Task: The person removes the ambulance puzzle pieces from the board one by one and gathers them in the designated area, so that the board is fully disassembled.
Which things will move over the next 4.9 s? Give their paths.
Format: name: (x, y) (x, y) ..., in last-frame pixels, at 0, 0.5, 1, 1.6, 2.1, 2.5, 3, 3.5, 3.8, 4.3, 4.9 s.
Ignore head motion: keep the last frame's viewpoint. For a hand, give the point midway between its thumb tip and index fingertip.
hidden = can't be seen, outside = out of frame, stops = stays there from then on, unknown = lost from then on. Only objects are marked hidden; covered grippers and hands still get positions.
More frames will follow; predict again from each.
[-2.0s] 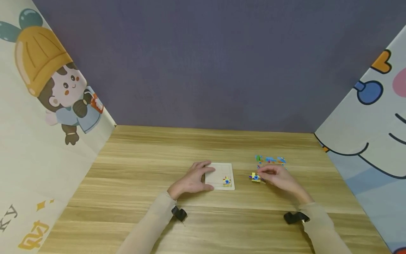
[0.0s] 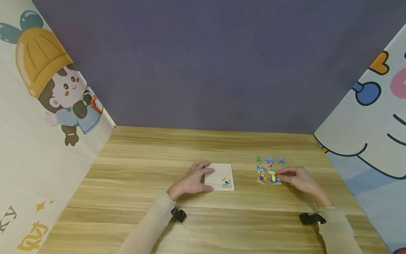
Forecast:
yellow corner puzzle piece with blue wheel: (226, 183) (226, 183) (226, 183) (226, 183) (226, 183) (227, 182) (227, 182) (226, 183) (227, 182) (232, 181) (246, 181)
right hand: (280, 177) (275, 175) (255, 174) (240, 177) (229, 181) (228, 183) (228, 183) (229, 182) (229, 180) (235, 178) (249, 177)

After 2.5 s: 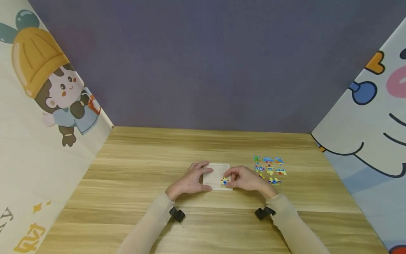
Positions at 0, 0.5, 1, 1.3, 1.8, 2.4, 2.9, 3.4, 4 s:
yellow corner puzzle piece with blue wheel: (225, 182) (225, 182) (225, 182) (225, 182) (231, 181) (244, 180) (258, 178) (274, 178) hidden
right hand: (226, 183) (227, 183) (227, 182) (228, 179) (234, 178) (247, 176) (263, 174) (280, 174) unknown

